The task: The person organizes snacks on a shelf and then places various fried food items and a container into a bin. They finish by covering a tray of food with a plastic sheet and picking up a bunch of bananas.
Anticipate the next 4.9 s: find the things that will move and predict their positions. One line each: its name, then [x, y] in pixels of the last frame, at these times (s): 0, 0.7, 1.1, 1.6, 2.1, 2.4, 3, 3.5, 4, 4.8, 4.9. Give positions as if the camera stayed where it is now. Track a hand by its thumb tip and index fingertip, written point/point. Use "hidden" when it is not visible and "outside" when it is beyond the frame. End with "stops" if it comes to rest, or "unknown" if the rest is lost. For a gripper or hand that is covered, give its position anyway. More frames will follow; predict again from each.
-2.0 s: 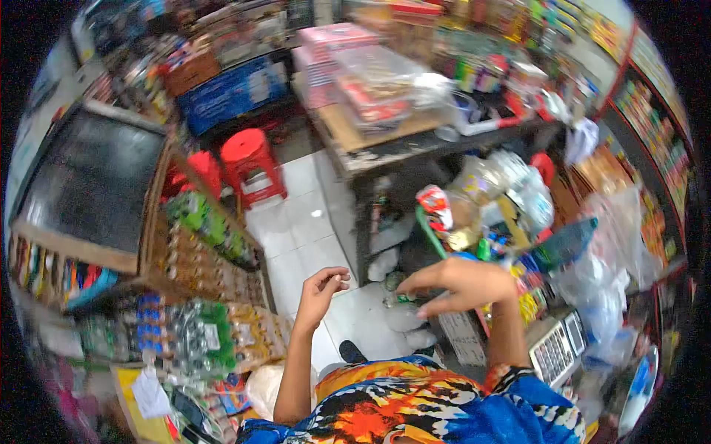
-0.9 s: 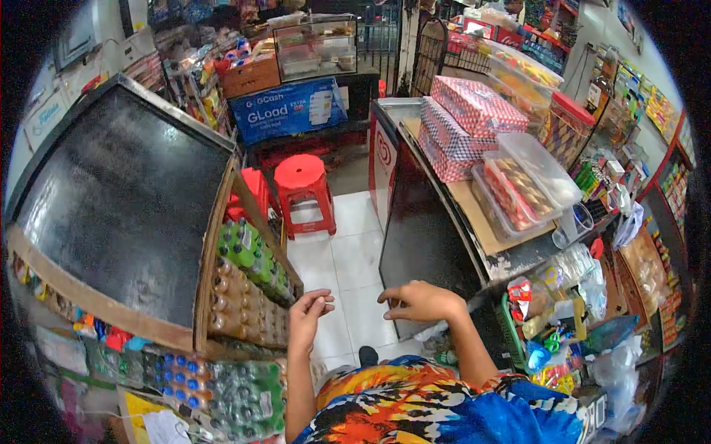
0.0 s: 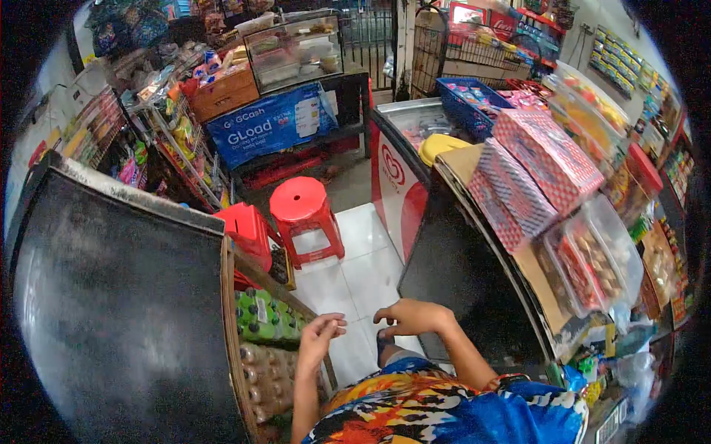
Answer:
red and orange snack packet: hidden [503, 160] [503, 160] [504, 159] [489, 152] [420, 91] [306, 70] [324, 71] [343, 65] [399, 49] [402, 48]
left hand: [336, 320]/[341, 315] [360, 191]/[365, 193] [357, 143]/[361, 145] [358, 110]/[361, 114] [360, 92]/[364, 94] [359, 79]/[362, 81] [301, 65]/[300, 68] [316, 64]/[316, 66] [334, 57]/[337, 60] [386, 40]/[390, 42] [390, 39]/[393, 41]
right hand: [383, 336]/[378, 321] [384, 205]/[382, 201] [393, 123]/[396, 122] [495, 142]/[504, 146] [482, 135]/[489, 136] [411, 76]/[413, 74] [313, 57]/[315, 50] [325, 57]/[326, 57] [348, 48]/[352, 49] [391, 46]/[391, 47] [390, 48]/[390, 49]

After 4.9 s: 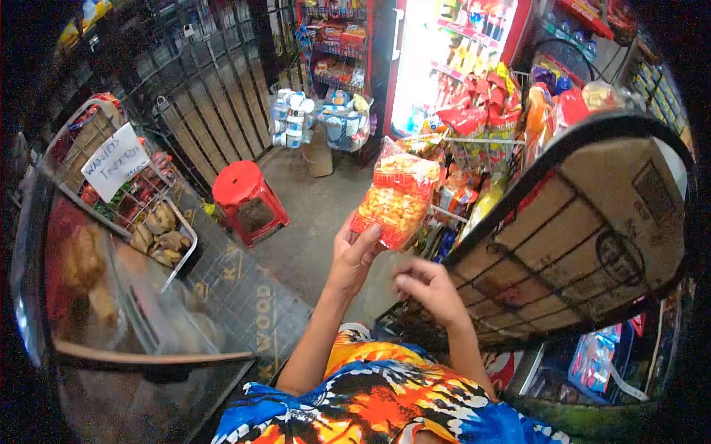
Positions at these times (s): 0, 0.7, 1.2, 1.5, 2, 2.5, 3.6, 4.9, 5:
red and orange snack packet: [397, 198] [493, 94] [625, 134] [625, 134] [625, 134] hidden hidden hidden hidden
translucent plastic tub: [318, 158] [318, 158] [318, 158] [318, 158] [318, 158] [318, 158] hidden [272, 218] [269, 219]
left hand: [376, 223]/[375, 203] [476, 87]/[467, 72] [579, 70]/[579, 62] [495, 80]/[502, 77] [364, 114]/[367, 117] [313, 118]/[314, 118] [283, 185]/[284, 187] [267, 202]/[268, 202] [263, 199]/[263, 199]
right hand: [400, 281]/[393, 277] [400, 202]/[398, 198] [415, 180]/[411, 179] [408, 186]/[405, 184] [379, 148]/[379, 153] [330, 122]/[327, 125] [317, 153]/[317, 150] [282, 230]/[280, 229] [276, 227]/[275, 227]

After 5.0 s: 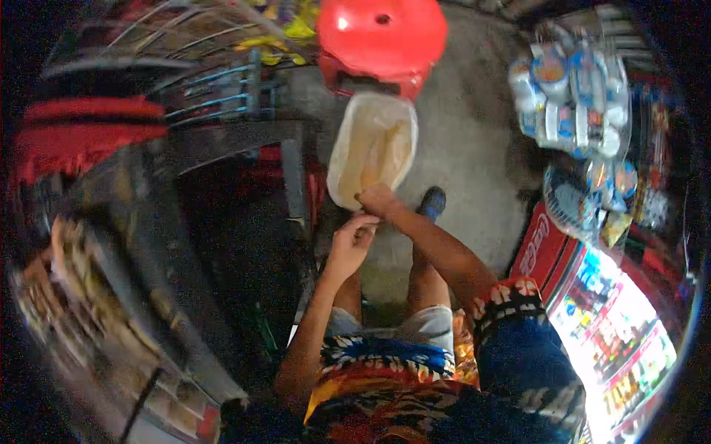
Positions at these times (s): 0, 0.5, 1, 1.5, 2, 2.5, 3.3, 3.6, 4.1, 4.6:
bunch of small bags of orange food: hidden [63, 254] [63, 254] [67, 262] [64, 207] [85, 207] [69, 202] [47, 119] [403, 169] [369, 166]
clear bags of orange food: hidden [86, 288] [86, 288] [86, 288] [71, 264] [79, 244] [84, 236] [83, 226] [66, 239] hidden
left hand: [374, 229]/[376, 221] [258, 351]/[254, 325] [157, 421]/[149, 409] [115, 395]/[109, 384] [62, 299]/[59, 293] [72, 278]/[72, 279] [73, 280]/[72, 277] [74, 273]/[77, 271] [49, 275]/[52, 278] unknown
right hand: [363, 207]/[362, 200] [390, 259]/[382, 250] [193, 350]/[189, 331] [52, 299]/[47, 299] [28, 271]/[29, 256] [59, 267]/[54, 262] [30, 260]/[27, 254] unknown

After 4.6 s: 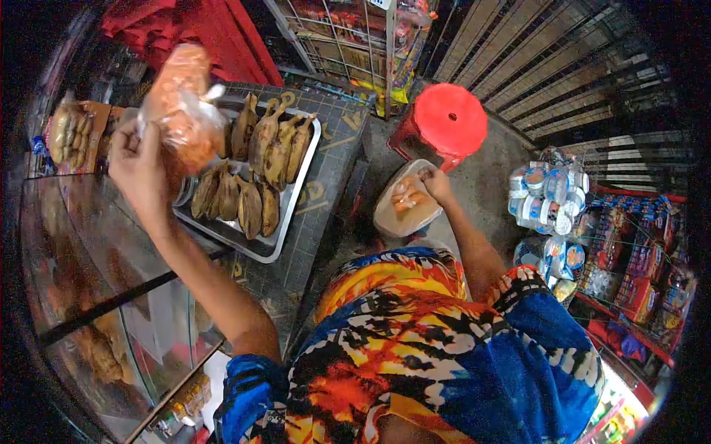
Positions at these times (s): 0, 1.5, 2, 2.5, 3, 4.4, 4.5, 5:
clear bags of orange food: [184, 111] [407, 215] [407, 215] hidden hidden hidden hidden hidden
knotted bag of orange food: hidden [207, 122] [239, 71] [457, 158] [445, 172] [403, 205] stops
left hand: [153, 124]/[146, 120] [200, 123]/[188, 127] [193, 74]/[188, 79] [517, 177]/[519, 168] [506, 202]/[506, 195] [419, 233]/[420, 218] [386, 265]/[385, 248] [262, 355]/[260, 342]
right hand: [422, 175]/[423, 173] [468, 238]/[463, 236] [447, 198]/[442, 194] [523, 215]/[535, 194] [499, 226]/[505, 216] [461, 245]/[454, 231] [442, 255]/[434, 242] [328, 349]/[322, 338]

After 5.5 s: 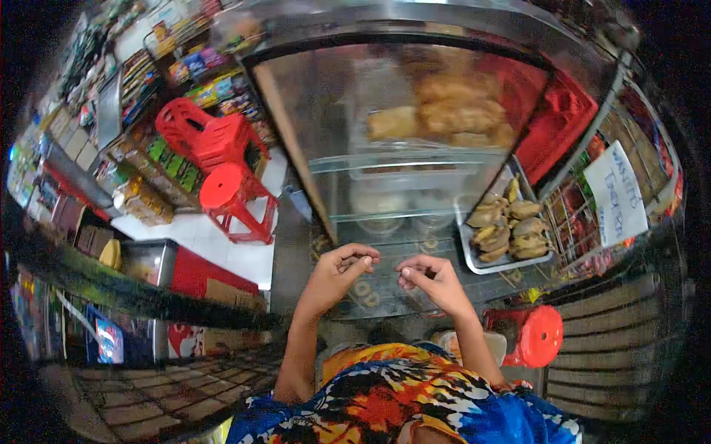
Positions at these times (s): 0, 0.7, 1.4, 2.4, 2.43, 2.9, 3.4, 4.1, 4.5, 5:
blue GLoad banner: hidden [321, 168] [321, 168] [328, 154] [328, 154] [330, 161] [320, 117] stops
left hand: [370, 260]/[377, 254] [269, 255]/[276, 248] [243, 209]/[250, 209] [238, 161]/[244, 161] [237, 161]/[243, 161] [238, 156]/[244, 157] [192, 145]/[196, 144] [141, 169]/[143, 169] [110, 182]/[112, 182] [105, 184]/[108, 184]
right hand: [407, 271]/[400, 270] [303, 260]/[301, 263] [250, 219]/[250, 221] [274, 149]/[275, 151] [275, 148]/[277, 150] [277, 151]/[279, 152] [240, 146]/[241, 150] [158, 154]/[157, 157] [120, 173]/[121, 176] [109, 180]/[109, 183]

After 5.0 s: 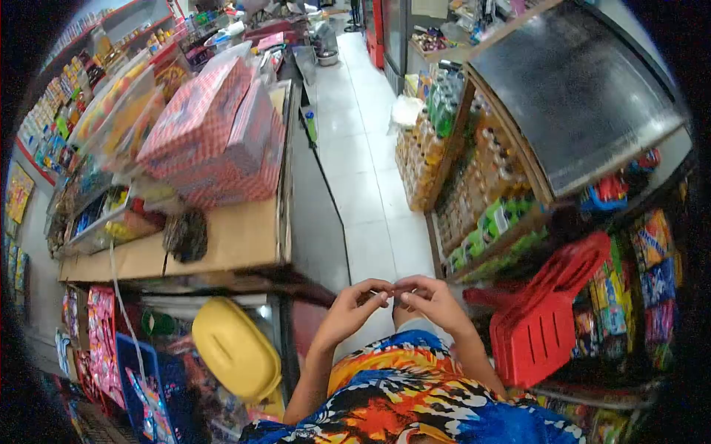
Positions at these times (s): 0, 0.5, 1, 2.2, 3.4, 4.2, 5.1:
clear plastic bag: hidden [210, 87] [210, 87] [210, 87] [204, 86] [203, 90] [233, 60]
left hand: [386, 295]/[391, 288] [383, 112]/[381, 105] [338, 58]/[337, 58] [213, 76]/[204, 82] [216, 96]/[220, 95] [214, 96]/[216, 98] [240, 45]/[228, 46]
right hand: [405, 297]/[398, 283] [426, 111]/[421, 110] [366, 56]/[362, 58] [291, 39]/[289, 42] [213, 53]/[209, 55] [192, 61]/[189, 63] [213, 44]/[213, 48]

